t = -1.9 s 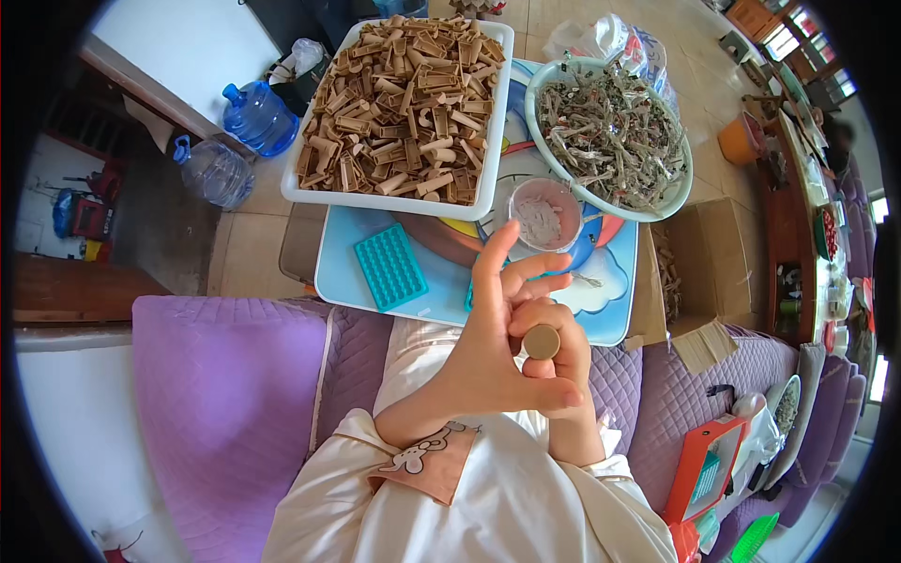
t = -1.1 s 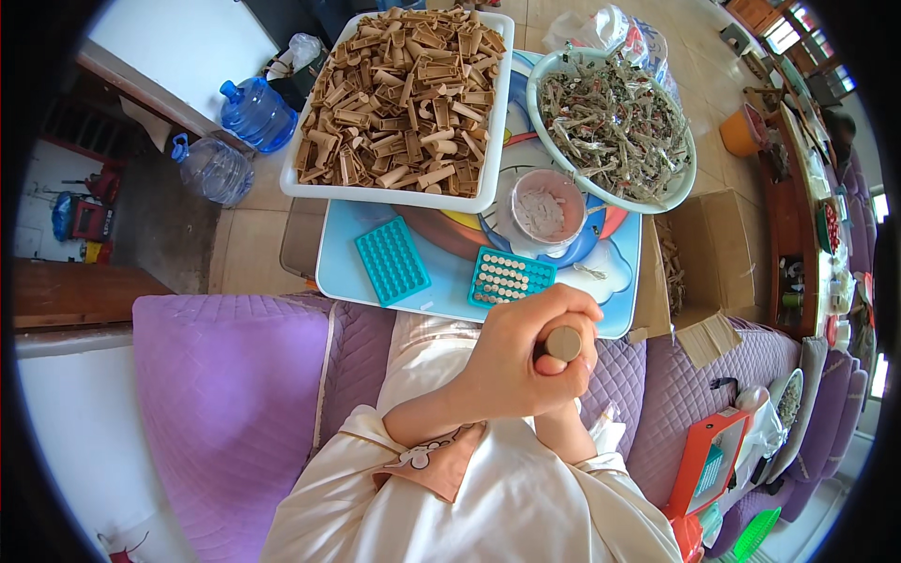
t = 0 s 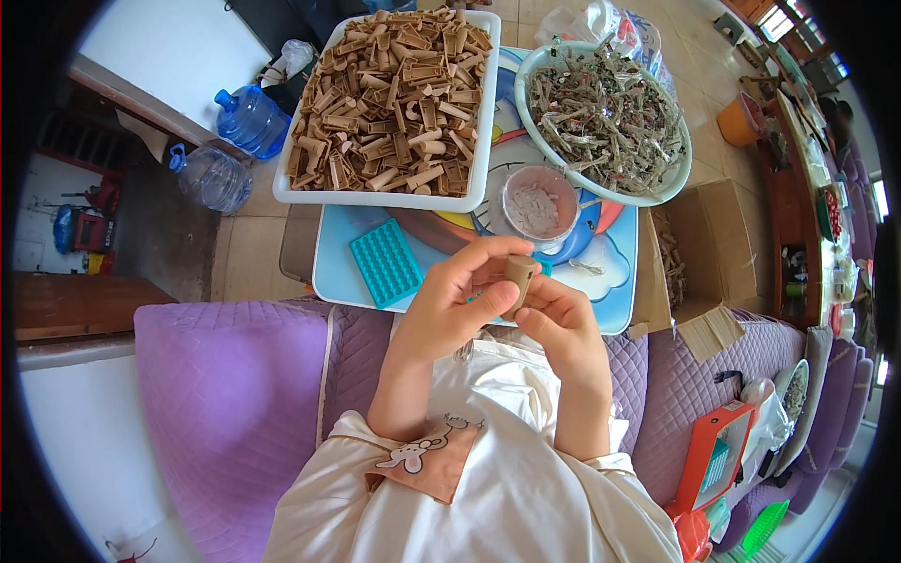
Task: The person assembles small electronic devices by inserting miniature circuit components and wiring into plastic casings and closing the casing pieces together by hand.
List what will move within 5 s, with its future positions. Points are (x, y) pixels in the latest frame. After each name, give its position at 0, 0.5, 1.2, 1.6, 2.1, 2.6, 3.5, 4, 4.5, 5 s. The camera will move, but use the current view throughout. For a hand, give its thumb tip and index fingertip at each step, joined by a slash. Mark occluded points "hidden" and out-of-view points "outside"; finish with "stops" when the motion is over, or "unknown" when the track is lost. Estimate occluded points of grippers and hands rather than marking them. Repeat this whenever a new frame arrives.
brown plastic casing cover half: (518, 284) (520, 266) (514, 301) (503, 329) (501, 310) (509, 302) (513, 255) (506, 253) (502, 252) (498, 219)
brown plastic casing base half: (514, 287) (516, 268) (509, 304) (506, 333) (505, 313) (506, 305) (518, 259) (511, 258) (506, 257) (502, 225)
small circuit board with bundled wire: (479, 338) (472, 332) (529, 352) (540, 362) (521, 351) (503, 340) (506, 305) hidden hidden hidden
left hand: (519, 290)/(526, 246) (521, 261)/(528, 234) (521, 330)/(527, 287) (512, 327)/(512, 309) (492, 323)/(525, 320) (487, 304)/(525, 280) (501, 271)/(524, 233) (495, 268)/(500, 207) (504, 274)/(504, 210) (478, 220)/(504, 184)
right hand: (517, 314)/(502, 284) (513, 304)/(502, 265) (539, 322)/(544, 293) (547, 337)/(556, 300) (527, 337)/(524, 281) (524, 322)/(512, 248) (515, 291)/(516, 213) (503, 288)/(509, 214) (492, 278)/(508, 215) (497, 244)/(509, 190)

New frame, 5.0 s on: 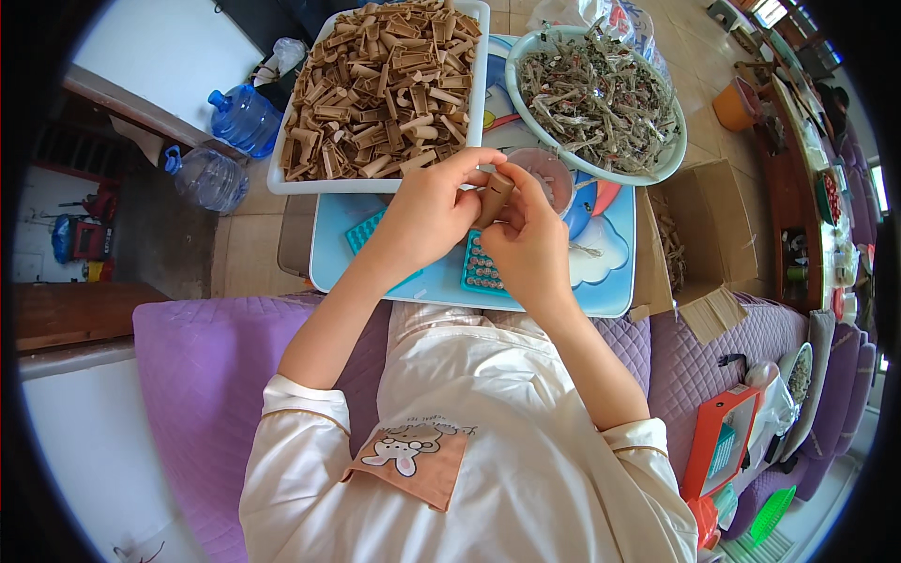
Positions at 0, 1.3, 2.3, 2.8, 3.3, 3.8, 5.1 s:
brown plastic casing cover half: (491, 200) (501, 167) (488, 141) (438, 246) (442, 231) stops
brown plastic casing base half: (496, 204) (506, 177) (513, 193) (564, 240) (568, 267) (505, 290) (500, 268)
small circuit board with bundled wire: hidden hidden (510, 196) (561, 244) (567, 263) (505, 286) (506, 258)
left hand: (470, 200)/(495, 163) (498, 178)/(511, 162) (499, 141)/(508, 138) (428, 250)/(426, 244) (440, 238)/(438, 223) (488, 279)/(525, 272) (500, 253)/(520, 257)
right hand: (491, 224)/(501, 169) (481, 184)/(493, 163) (510, 209)/(498, 174) (567, 242)/(553, 216) (569, 273)/(557, 235) (507, 304)/(525, 246) (517, 266)/(514, 245)

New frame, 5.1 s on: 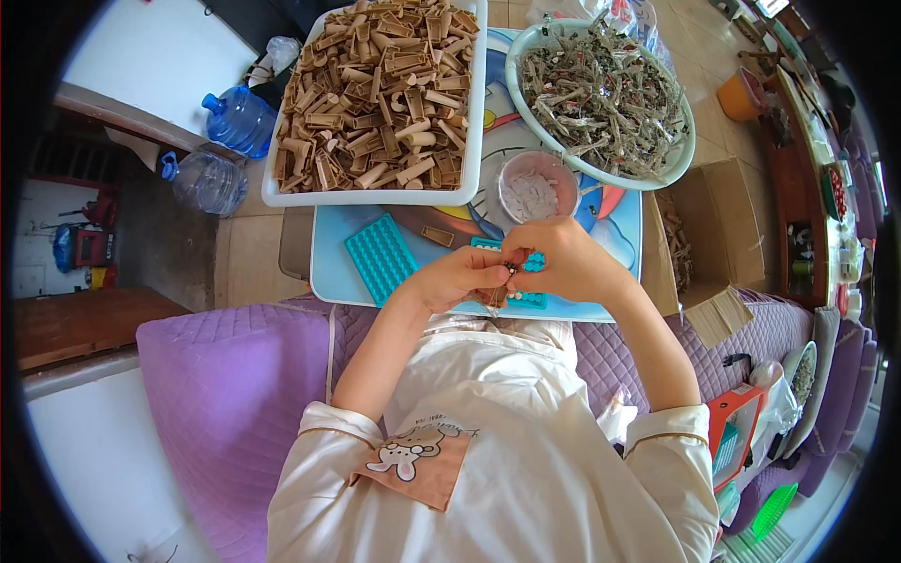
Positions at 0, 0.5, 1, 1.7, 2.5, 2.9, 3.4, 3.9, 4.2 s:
left hand: (503, 268)/(524, 268) (509, 247)/(519, 258) (511, 252)/(520, 266) (521, 265)/(527, 277) (507, 258)/(520, 268) (516, 276)/(527, 282) (518, 274)/(524, 282) (508, 257)/(516, 262) (509, 257)/(516, 264)
right hand: (520, 282)/(517, 260) (525, 258)/(518, 240) (525, 267)/(516, 236) (528, 281)/(525, 250) (526, 274)/(529, 239) (527, 292)/(520, 270) (524, 289)/(518, 273) (520, 270)/(517, 250) (519, 274)/(519, 257)

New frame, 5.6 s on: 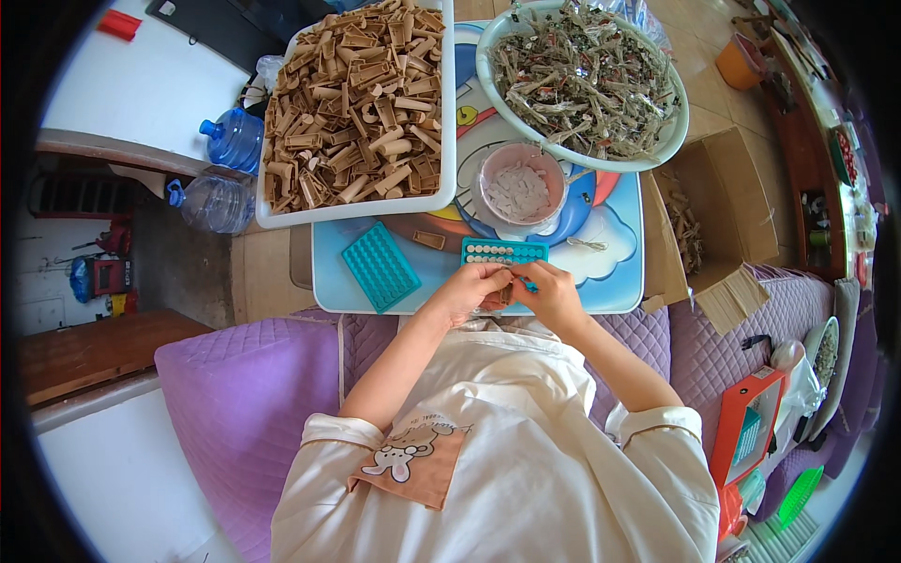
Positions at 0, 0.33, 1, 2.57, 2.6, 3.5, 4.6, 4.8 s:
brown plastic casing base half: (505, 289) (505, 282) (512, 286) (502, 276) (501, 276) (480, 264) (459, 294) (454, 295)
small circuit board with bundled wire: (508, 283) (508, 279) (515, 280) (501, 281) (500, 281) (510, 271) (597, 229) (586, 229)
left hand: (508, 270)/(514, 281) (506, 260)/(513, 271) (516, 263)/(520, 277) (506, 255)/(515, 263) (506, 254)/(514, 262) (477, 256)/(480, 247) (449, 280)/(456, 268) (444, 286)/(451, 275)
right hand: (516, 283)/(515, 272) (516, 275)/(515, 264) (522, 280)/(523, 266) (516, 268)/(517, 254) (516, 268)/(517, 254) (521, 264)/(522, 252) (615, 221)/(616, 217) (596, 215)/(598, 208)

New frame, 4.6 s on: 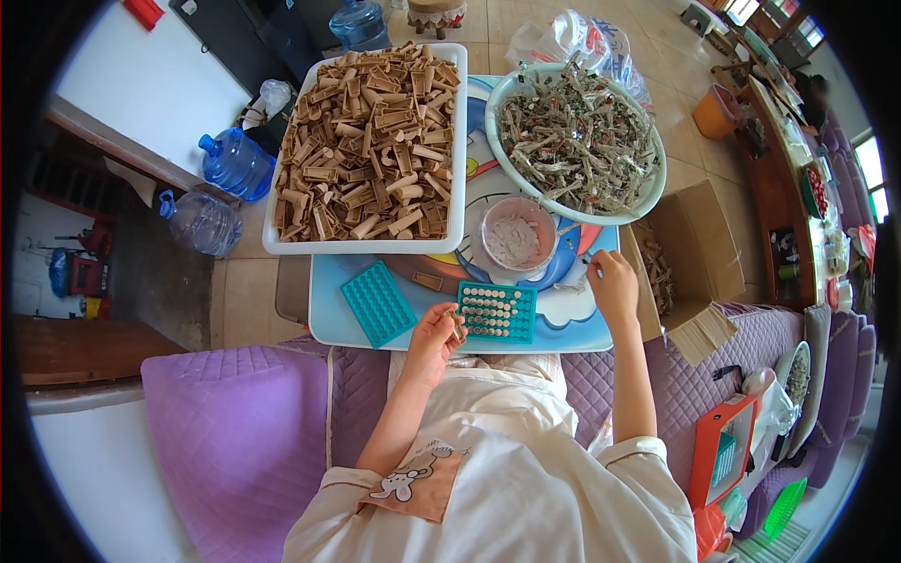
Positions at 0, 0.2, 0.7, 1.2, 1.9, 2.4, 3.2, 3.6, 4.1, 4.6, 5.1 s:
brown plastic casing base half: (456, 331) (450, 333) (460, 336) (481, 346) (469, 346) (474, 343) (463, 350) (462, 351) (465, 353) (481, 358) (459, 362)
small circuit board with spring and bundled wire: hidden hidden (540, 183) (608, 100) (643, 62) (684, 31) (632, 90) (631, 105) (600, 178) (527, 312) (499, 335)
left hand: (448, 318)/(453, 307) (442, 323)/(447, 313) (448, 319)/(460, 315) (470, 333)/(477, 327) (459, 330)/(467, 326) (463, 328)/(471, 324) (454, 330)/(462, 330) (452, 333)/(462, 332) (476, 360)/(481, 348) (530, 359)/(513, 301) (488, 356)/(497, 310)
right hand: (596, 267)/(598, 264) (580, 262)/(582, 256) (546, 200)/(537, 186) (622, 89)/(619, 82) (679, 26)/(677, 23) (726, 9)/(717, 12) (644, 74)/(635, 69) (652, 88)/(640, 83) (652, 124)/(625, 109) (587, 233)/(557, 216) (511, 366)/(524, 289)

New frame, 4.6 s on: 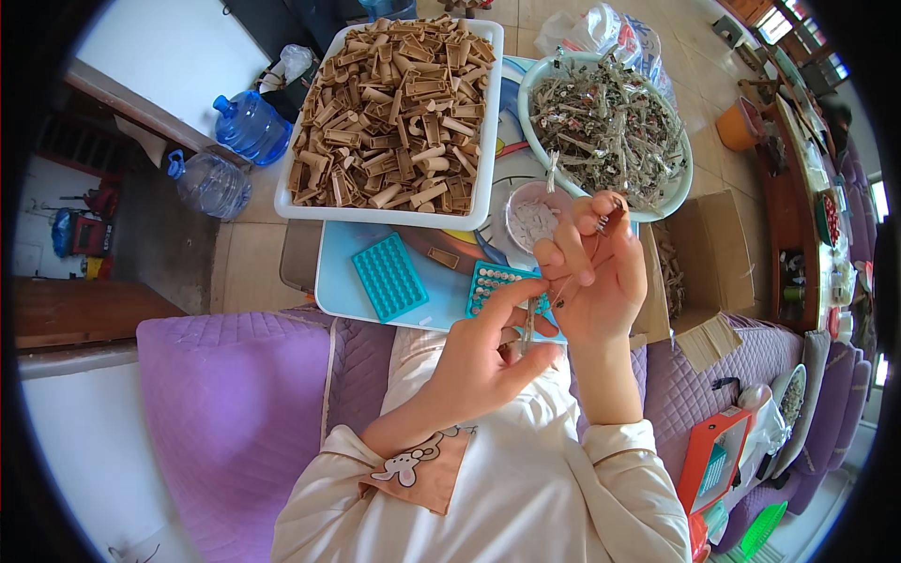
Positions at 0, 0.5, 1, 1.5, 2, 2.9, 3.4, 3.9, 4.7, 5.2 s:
brown plastic casing base half: (504, 342) (485, 344) (473, 346) (464, 352) (459, 350) (473, 356) (492, 362) hidden hidden (468, 317)
small circuit board with spring and bundled wire: (559, 298) (531, 320) (575, 316) (580, 333) (571, 340) (543, 357) (559, 346) (564, 344) (562, 323) (535, 318)
left hand: (555, 348)/(542, 286) (517, 341)/(530, 293) (500, 340)/(515, 303) (496, 357)/(517, 325) (486, 352)/(510, 319) (519, 341)/(517, 333) (539, 355)/(524, 344) (543, 349)/(554, 333) (541, 338)/(547, 324) (494, 324)/(490, 296)
right hand: (630, 225)/(603, 204) (544, 354)/(560, 275) (578, 329)/(589, 307) (579, 349)/(585, 318) (575, 357)/(573, 326) (541, 368)/(543, 340) (582, 351)/(559, 333) (577, 347)/(561, 333) (614, 339)/(573, 295) (588, 322)/(556, 323)

